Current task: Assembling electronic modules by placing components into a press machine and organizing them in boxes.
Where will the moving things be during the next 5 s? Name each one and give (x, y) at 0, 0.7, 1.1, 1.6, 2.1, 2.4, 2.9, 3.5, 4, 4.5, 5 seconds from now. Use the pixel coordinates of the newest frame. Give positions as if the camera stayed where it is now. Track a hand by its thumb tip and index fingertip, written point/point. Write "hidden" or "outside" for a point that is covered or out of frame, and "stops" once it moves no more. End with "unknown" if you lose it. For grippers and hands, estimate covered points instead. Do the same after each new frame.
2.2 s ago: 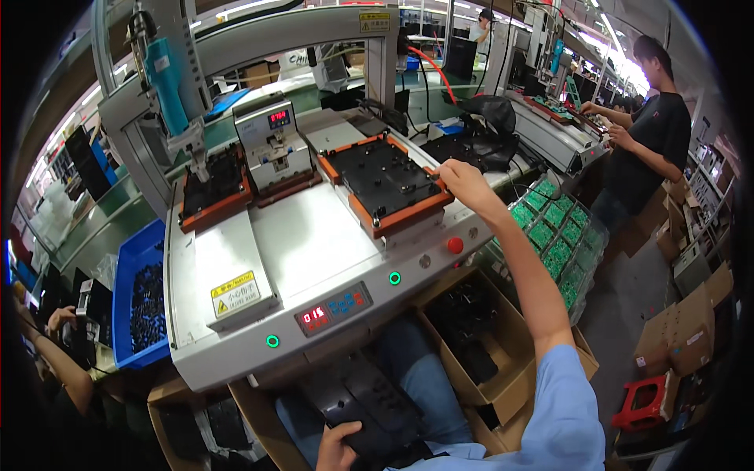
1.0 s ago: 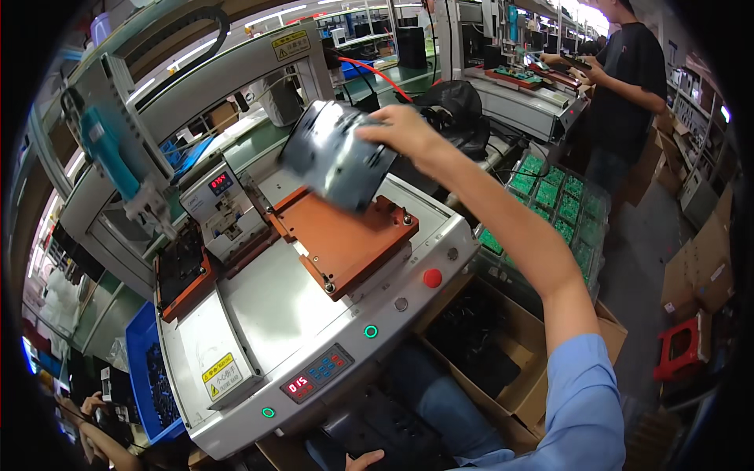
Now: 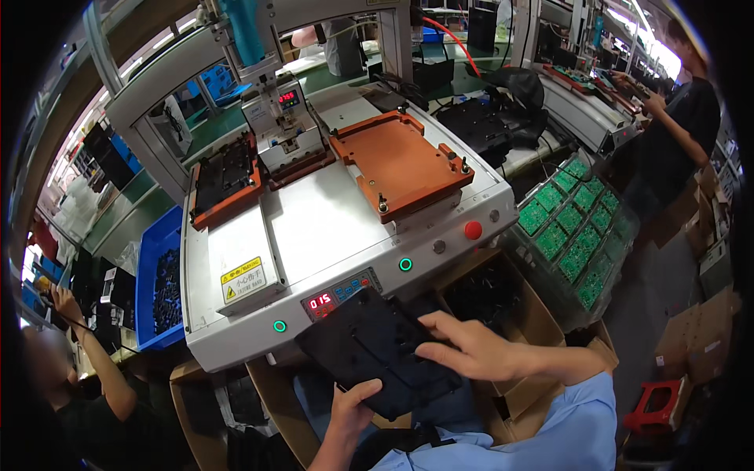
black plastic housing panel: (377, 351) (386, 148) (383, 154) (374, 153) stops
left hand: (377, 385)/(367, 346) (296, 416)/(289, 397) (289, 409)/(285, 393) (286, 411)/(286, 397) (289, 411)/(289, 399) (286, 417)/(283, 404) (278, 418)/(276, 406) (279, 405)/(272, 390) (307, 355)/(279, 330) (307, 359)/(281, 333) (312, 360)/(286, 331)
right hand: (424, 349)/(418, 318) (428, 111)/(435, 122) (426, 127)/(445, 136) (403, 106)/(419, 107) (402, 102)/(416, 110) (402, 105)/(412, 113) (454, 139)/(464, 144) (463, 156)/(464, 155) (466, 162)/(459, 156) (412, 281)/(407, 263) (284, 251)/(289, 230)

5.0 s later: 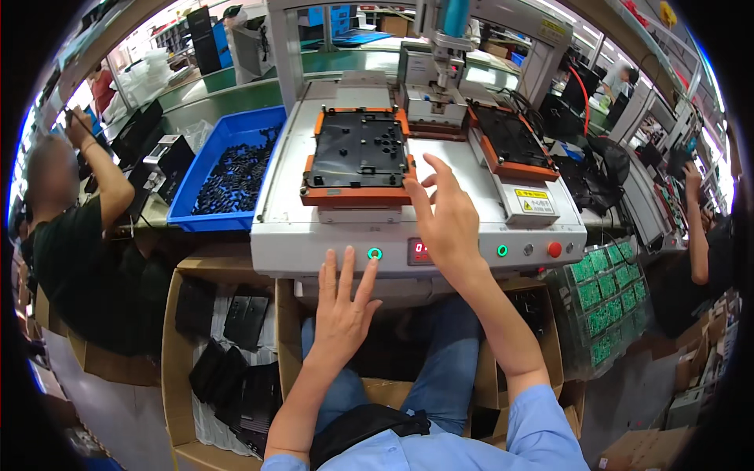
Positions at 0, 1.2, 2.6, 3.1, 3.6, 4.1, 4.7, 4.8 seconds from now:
black plastic housing panel: (359, 150) (359, 150) (356, 130) (582, 150) (583, 175) (579, 183) hidden hidden
black ribbed housing panel: (245, 319) (252, 311) (227, 311) (239, 322) (246, 339) (380, 365) (392, 391) (383, 372)
left hand: (372, 302)/(374, 262) (264, 333)/(235, 317) (220, 332)/(225, 326) (247, 341)/(253, 343) (292, 358)/(293, 353) (392, 385)/(416, 405) (373, 389)/(386, 378) (364, 379)/(368, 355)
right hand: (422, 189)/(431, 174) (412, 151)/(421, 166) (370, 109)/(378, 124) (611, 162)/(603, 158) (603, 180)/(602, 182) (448, 365)/(457, 321) (451, 368)/(452, 345) (495, 346)/(495, 334)

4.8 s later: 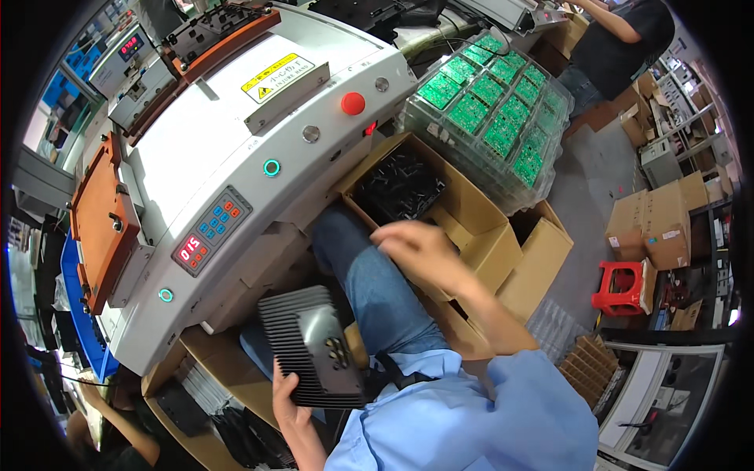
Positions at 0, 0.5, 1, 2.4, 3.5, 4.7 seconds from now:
black ribbed housing panel: (312, 347) (300, 337) (285, 345) (261, 340) (414, 173) (411, 218)
small black plastic insert: hidden hidden (410, 191) (326, 292) (411, 174) (414, 211)
left hand: (295, 375)/(286, 345) (304, 370)/(286, 342) (309, 368)/(286, 338) (321, 350)/(298, 332) (391, 221)/(369, 197) (382, 268)/(355, 236)
right hand: (389, 249)/(380, 236) (420, 201)/(415, 193) (412, 196)/(416, 190) (339, 297)/(338, 287) (418, 197)/(402, 179) (457, 231)/(451, 226)

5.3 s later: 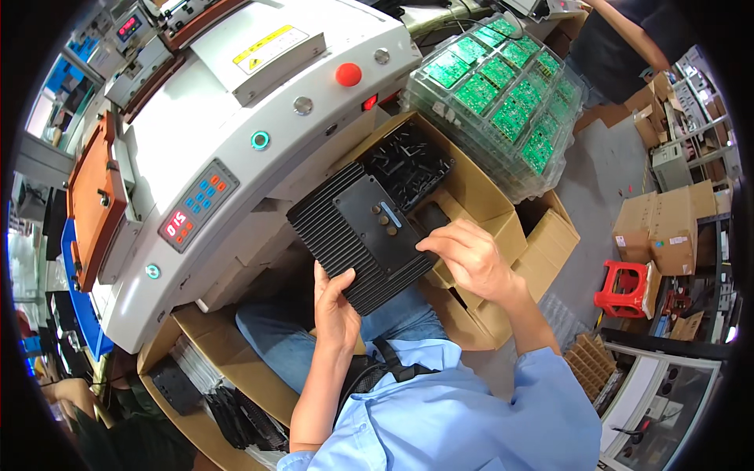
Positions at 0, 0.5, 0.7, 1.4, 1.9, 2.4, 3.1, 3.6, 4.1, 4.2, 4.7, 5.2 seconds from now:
black ribbed housing panel: (362, 238) (341, 265) (339, 275) (325, 295) (306, 295) (306, 295) (306, 295) (367, 279) (315, 285) (311, 286) (322, 289) (318, 298)
small black plastic insert: (390, 214) (375, 237) (378, 255) hidden hidden hidden hidden (393, 280) (328, 282) (325, 283) (350, 282) (353, 287)
thin adhesive strip: hidden hidden (422, 252) (348, 300) (350, 302) (358, 292) (372, 294) hidden hidden hidden hidden hidden
left hand: (352, 273)/(335, 240) (340, 287)/(329, 259) (340, 298)/(321, 264) (352, 310)/(355, 305) (349, 314)/(344, 308) (355, 306)/(355, 299) (372, 299)/(372, 288) (364, 301)/(365, 296) (288, 312)/(289, 306) (285, 314)/(286, 308) (312, 313)/(314, 305) (332, 326)/(333, 319)
right hand: (446, 250)/(431, 244) (429, 266)/(416, 265) (430, 248)/(422, 241) (356, 299)/(349, 294) (361, 290)/(358, 288) (374, 276)/(367, 277) (387, 278)/(377, 278) (455, 245)/(449, 241) (457, 344)/(459, 346) (454, 349)/(457, 350) (442, 322)/(446, 322) (339, 315)/(342, 309)

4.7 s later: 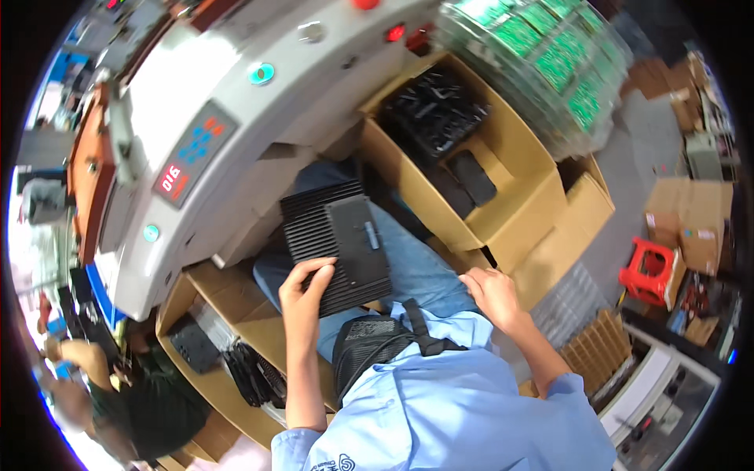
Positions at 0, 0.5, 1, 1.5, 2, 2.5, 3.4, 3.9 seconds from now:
black ribbed housing panel: (336, 247) (329, 259) (335, 265) (307, 288) (277, 312) (223, 325) (266, 311) (287, 292)
small black plastic insert: (371, 235) (374, 242) (378, 248) (364, 253) (356, 258) (337, 255) stops
thin adhesive strip: hidden hidden (492, 164) (406, 73) hidden hidden hidden hidden
left hand: (329, 270)/(331, 261) (350, 285)/(351, 277) (341, 281)/(344, 274) (332, 287)/(334, 280) (329, 295)/(331, 286) (305, 299)/(265, 270) (295, 305)/(276, 279) (291, 296)/(280, 275)
right hand: (468, 283)/(472, 283) (357, 273)/(361, 267) (500, 155)/(501, 155) (428, 71)/(426, 59) (219, 68)/(216, 61) (327, 103)/(317, 93) (326, 272)/(327, 252) (465, 159)/(469, 161)

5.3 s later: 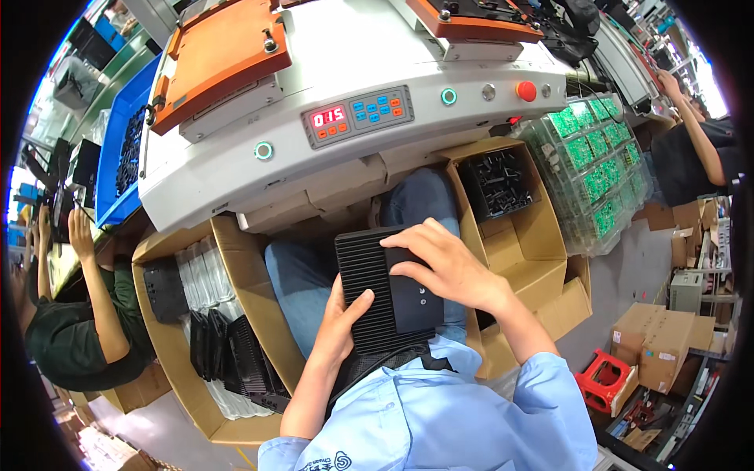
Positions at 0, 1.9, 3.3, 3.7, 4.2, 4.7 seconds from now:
black ribbed housing panel: (389, 288) (325, 107) (140, 52) stops
left hand: (370, 291)/(360, 263) (278, 293)/(303, 273) (272, 289)/(256, 273) stops
right hand: (401, 271)/(393, 242) (392, 7)/(375, 30) (179, 103)/(170, 86) (173, 122)/(176, 102) outside outside

